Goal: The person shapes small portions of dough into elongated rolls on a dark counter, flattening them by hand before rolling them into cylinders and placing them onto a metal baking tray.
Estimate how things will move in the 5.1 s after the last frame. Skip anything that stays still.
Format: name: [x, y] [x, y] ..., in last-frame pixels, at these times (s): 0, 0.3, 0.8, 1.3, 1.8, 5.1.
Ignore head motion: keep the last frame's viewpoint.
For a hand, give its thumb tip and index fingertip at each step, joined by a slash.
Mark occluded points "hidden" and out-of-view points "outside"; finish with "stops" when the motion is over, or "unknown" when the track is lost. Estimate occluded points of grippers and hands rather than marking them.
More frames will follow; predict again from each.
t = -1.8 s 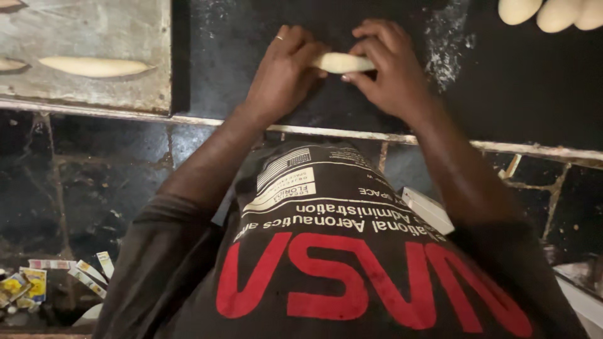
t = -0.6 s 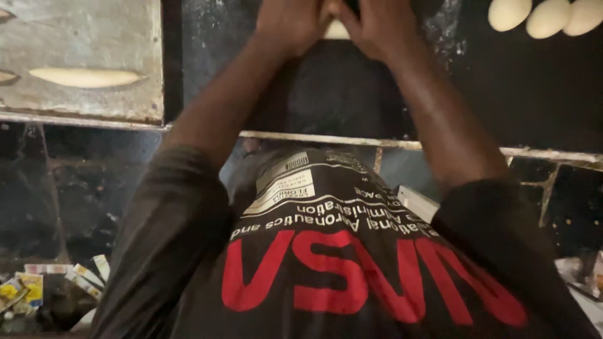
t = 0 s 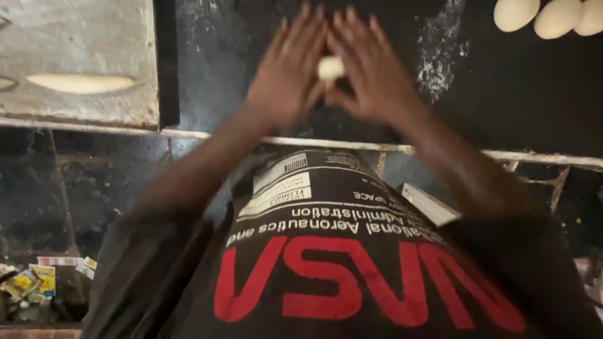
tapered dough roll: [331, 68] [333, 60] [336, 48] [340, 34] [330, 58] hidden

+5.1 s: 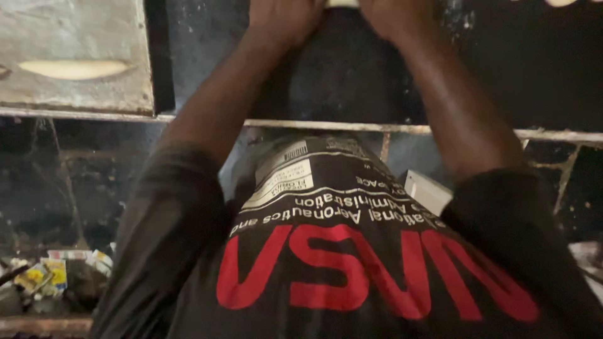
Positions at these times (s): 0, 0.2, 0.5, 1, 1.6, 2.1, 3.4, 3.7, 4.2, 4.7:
tapered dough roll: hidden [343, 11] [334, 38] [330, 43] [308, 73] [290, 104] [276, 40] [278, 42] [278, 42] [269, 38]

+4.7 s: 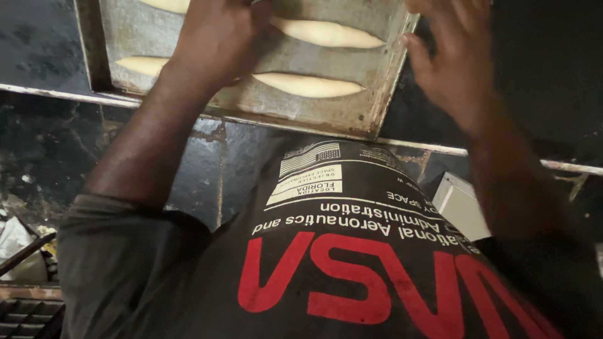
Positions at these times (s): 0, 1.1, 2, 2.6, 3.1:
tapered dough roll: [325, 34] outside stops
portion of pale dough: hidden hidden outside outside [394, 42]
left hand: [275, 29]/[285, 10] [196, 13]/outside [270, 42]/[262, 24] [283, 43]/[276, 20] [319, 48]/[314, 35]
right hand: [412, 40]/[415, 14] [471, 94]/[481, 79] outside [376, 25]/outside [399, 40]/[417, 30]

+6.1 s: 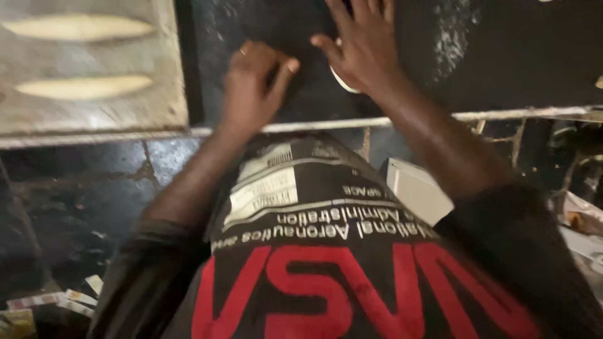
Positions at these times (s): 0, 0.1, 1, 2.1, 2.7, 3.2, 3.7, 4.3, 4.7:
portion of pale dough: [349, 72] [347, 75] [315, 93] [332, 59] [323, 46] [315, 36] [316, 29] [304, 20] [308, 21]
left hand: [293, 62]/[283, 64] [287, 58]/[279, 61] [302, 104]/[286, 68] [318, 70]/[319, 46] [306, 66]/[301, 26] [311, 71]/[311, 12] [323, 73]/[312, 11] [316, 86]/[309, 27] [315, 90]/[312, 30]
right hand: [311, 40]/outside [311, 34]/[325, 2] [313, 90]/[315, 68] [348, 76]/[352, 51] [346, 65]/[343, 27] [297, 80]/[310, 14] [311, 85]/[323, 10] [314, 92]/[322, 20] [311, 112]/[317, 36]

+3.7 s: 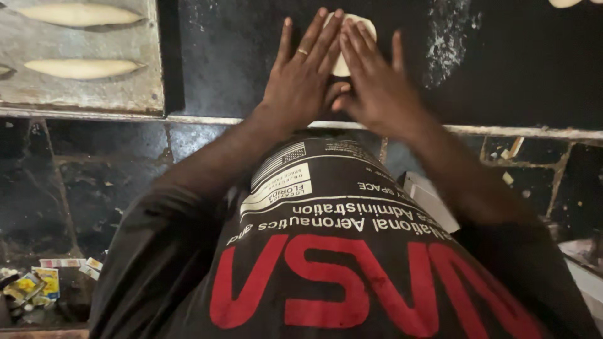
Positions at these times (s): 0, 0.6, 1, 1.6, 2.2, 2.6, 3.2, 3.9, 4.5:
portion of pale dough: [344, 45] [333, 36] [336, 36] [342, 59] [344, 47] stops
left hand: [346, 88]/[341, 28] [338, 100]/[337, 43] [337, 104]/[339, 46] [341, 87]/[338, 30] [335, 107]/[340, 45] [334, 117]/[338, 62] [334, 35]/[341, 21] [324, 67]/[336, 33] [330, 69]/[335, 31]
right hand: [334, 99]/[353, 28] [336, 106]/[349, 37] [330, 125]/[344, 51] [340, 97]/[352, 28] [343, 107]/[349, 43] [341, 117]/[349, 58] [362, 32]/[354, 22] [360, 47]/[350, 34] [360, 46]/[350, 31]

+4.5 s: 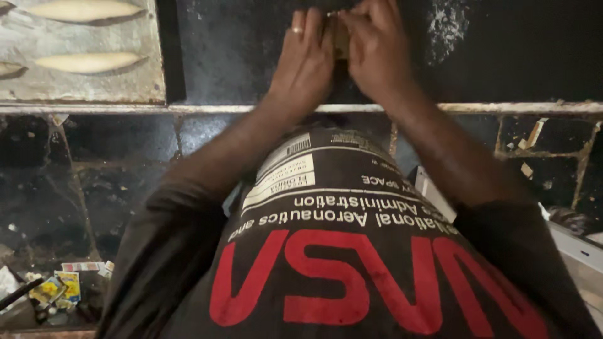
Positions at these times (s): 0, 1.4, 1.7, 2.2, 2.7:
left hand: [327, 57]/[331, 17] [328, 81]/[327, 28] [327, 86]/[323, 38] [325, 85]/[327, 38] [327, 84]/[327, 42]
right hand: [356, 31]/[345, 16] [341, 60]/[334, 31] [355, 67]/[342, 36] [335, 64]/[337, 35] [339, 63]/[339, 38]

